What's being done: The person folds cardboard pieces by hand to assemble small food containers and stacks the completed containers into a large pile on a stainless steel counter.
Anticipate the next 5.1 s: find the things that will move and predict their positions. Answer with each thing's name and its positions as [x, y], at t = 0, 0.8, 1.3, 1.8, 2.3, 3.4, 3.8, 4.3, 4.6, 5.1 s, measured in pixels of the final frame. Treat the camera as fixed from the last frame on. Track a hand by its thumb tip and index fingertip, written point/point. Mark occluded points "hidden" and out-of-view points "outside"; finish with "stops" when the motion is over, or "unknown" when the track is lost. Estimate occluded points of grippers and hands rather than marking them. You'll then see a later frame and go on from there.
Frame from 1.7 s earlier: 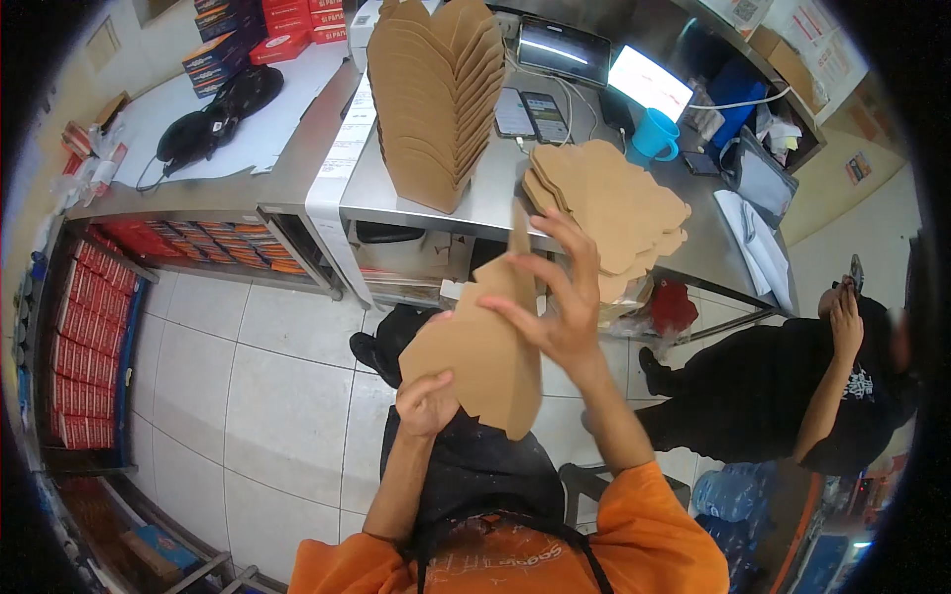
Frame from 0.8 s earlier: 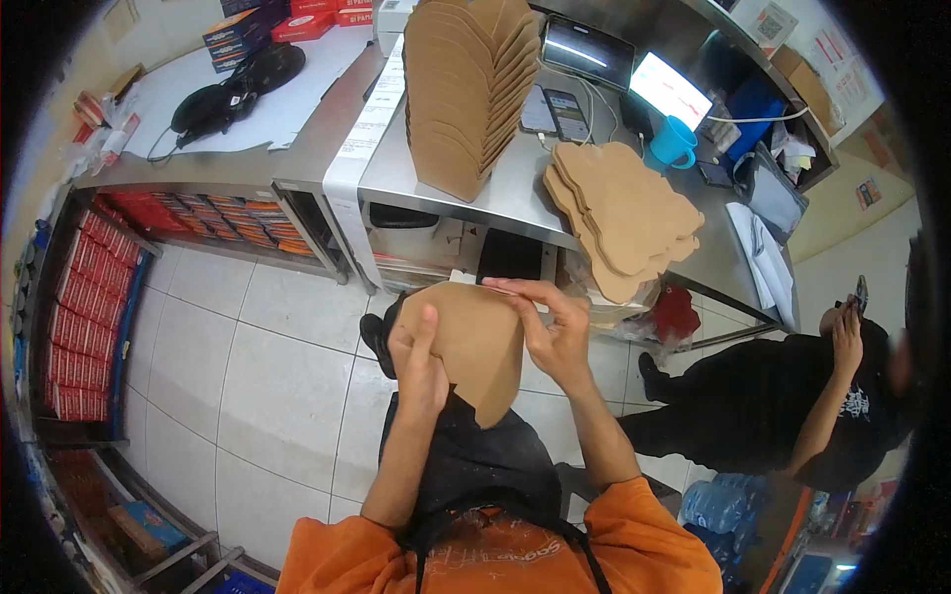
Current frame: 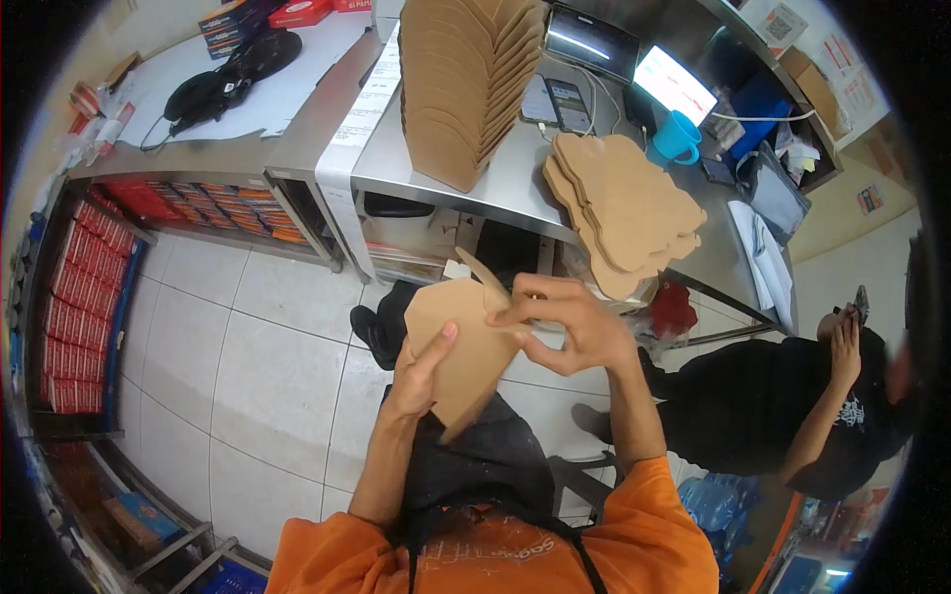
brown cardboard food container: [464, 339] [479, 260] [437, 282] [438, 279] [443, 296] [460, 314] [464, 321] [428, 274] [428, 284] [434, 311]
left hand: [452, 325]/[463, 303] [463, 355]/[452, 301] [456, 337]/[447, 308] [415, 317]/[439, 296] [409, 319]/[434, 290] [456, 353]/[462, 327] [449, 341]/[435, 308] [434, 338]/[388, 297] [425, 327]/[433, 302] [440, 337]/[448, 312]
right hand: [520, 329]/[503, 315] [500, 293]/[514, 248] [490, 325]/[486, 311] [490, 309]/[508, 304] [500, 328]/[514, 285] [482, 311]/[485, 243] [477, 321]/[470, 299] [487, 308]/[493, 303] [484, 319]/[506, 314] [491, 339]/[491, 286]

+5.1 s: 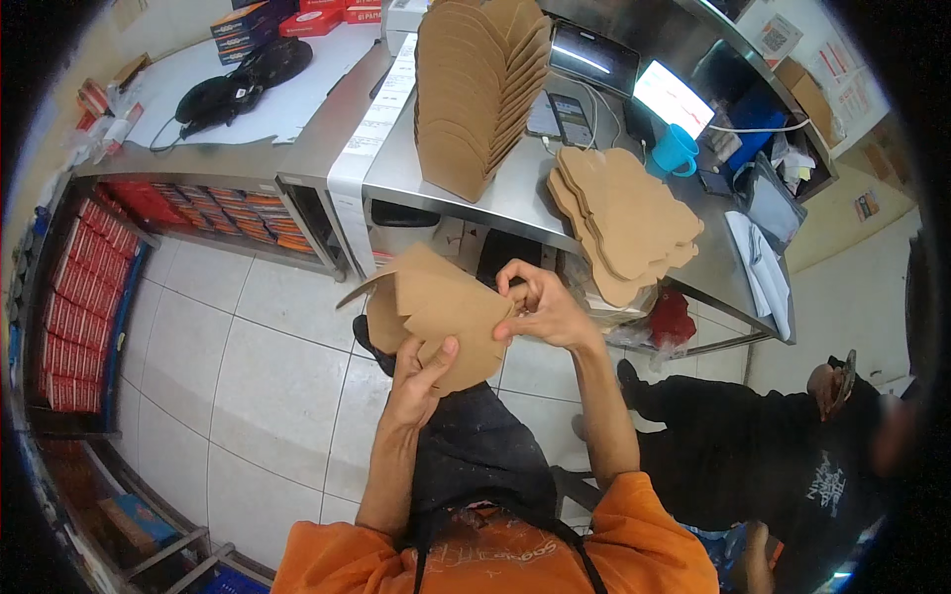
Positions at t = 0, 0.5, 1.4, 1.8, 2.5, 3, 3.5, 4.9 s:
brown cardboard food container: [441, 315] [468, 348] [468, 386] [470, 387] [436, 342] [405, 306] [348, 310] [440, 367]
stack of nested cardboard containers: [475, 92] [475, 92] [475, 92] [475, 92] [475, 92] [475, 92] [455, 88] [557, 231]
left hand: [448, 339]/[455, 316] [463, 354]/[460, 322] [459, 362]/[471, 348] [486, 374]/[474, 367] [461, 333]/[454, 321] [309, 346]/[336, 294] [263, 348]/[305, 294] [385, 372]/[428, 348]
right hand: [496, 341]/[496, 291] [473, 319]/[463, 289] [513, 357]/[499, 356] [519, 381]/[497, 345] [466, 382]/[458, 304] [406, 386]/[415, 289] [460, 154]/[519, 96] [531, 303]/[513, 265]

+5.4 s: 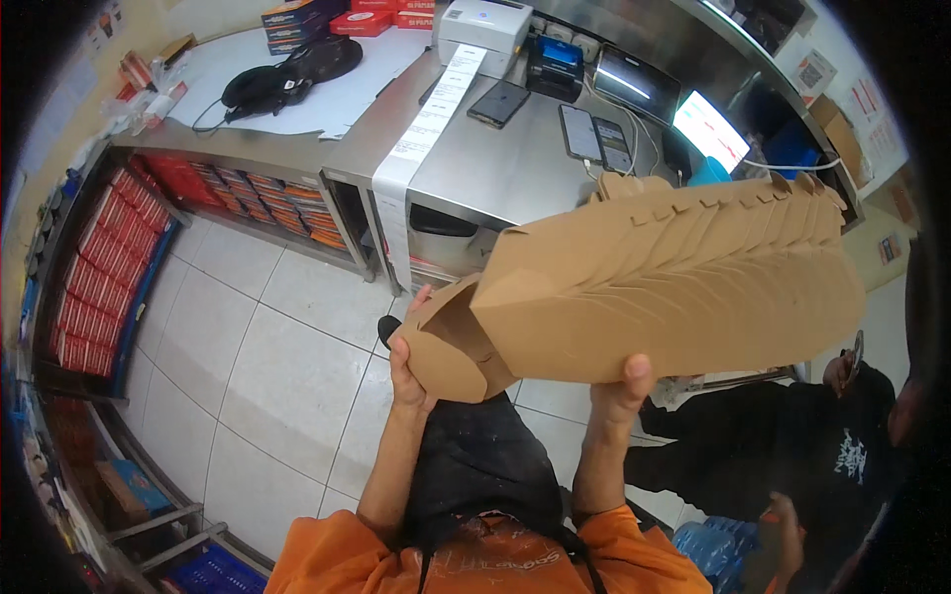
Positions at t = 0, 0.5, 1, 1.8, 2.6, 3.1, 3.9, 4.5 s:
brown cardboard food container: [450, 345] [449, 349] [454, 350] [455, 302] [519, 187] stops
stack of nested cardboard containers: [669, 282] [584, 267] [574, 280] [580, 253] [551, 110] stops
brown cardboard food container: [667, 241] [667, 241] [667, 241] [667, 241] [671, 242] [674, 240] [550, 326] [508, 298]
left hand: [391, 338]/[428, 290] [414, 348]/[418, 282] [401, 339]/[421, 289] [442, 290]/[426, 259] [457, 341]/[463, 328] [466, 335]/[468, 329] [463, 357]/[478, 319] [487, 349]/[489, 309]
right hand: [621, 358]/[622, 309] [570, 325]/[590, 284] [525, 357]/[531, 323] [523, 316]/[540, 268] [624, 241]/[642, 232] [647, 243]/[649, 237] [620, 289]/[624, 276] [532, 326]/[542, 292]

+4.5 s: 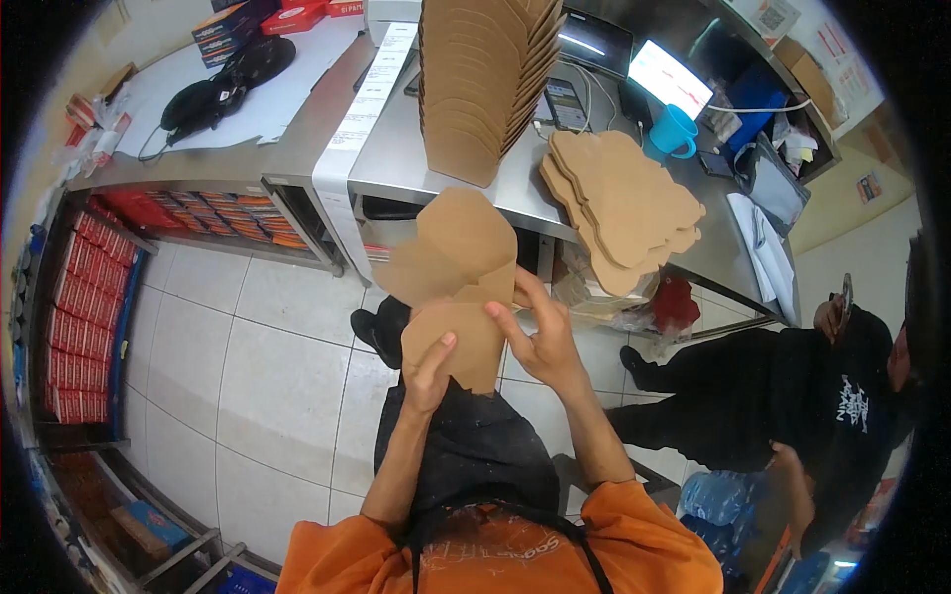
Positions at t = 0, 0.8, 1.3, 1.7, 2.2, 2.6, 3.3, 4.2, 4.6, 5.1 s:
brown cardboard food container: [458, 282] [435, 273] [417, 279] [423, 316] [459, 333] [441, 345] [450, 362] [451, 373] [454, 370] [426, 286]
left hand: [446, 338]/[444, 295] [469, 338]/[462, 321] [433, 327]/[432, 298] [420, 328]/[432, 300] [466, 346]/[459, 305] [447, 354]/[450, 325] [454, 343]/[448, 332] [452, 364]/[459, 326] [456, 361]/[466, 334] [493, 337]/[486, 301]
right hand: [490, 308]/[496, 270] [495, 323]/[495, 305] [488, 317]/[503, 309] [487, 319]/[494, 280] [479, 323]/[472, 270] [468, 326]/[463, 284] [476, 340]/[474, 311] [510, 342]/[489, 345] [508, 353]/[489, 340] [467, 348]/[493, 267]

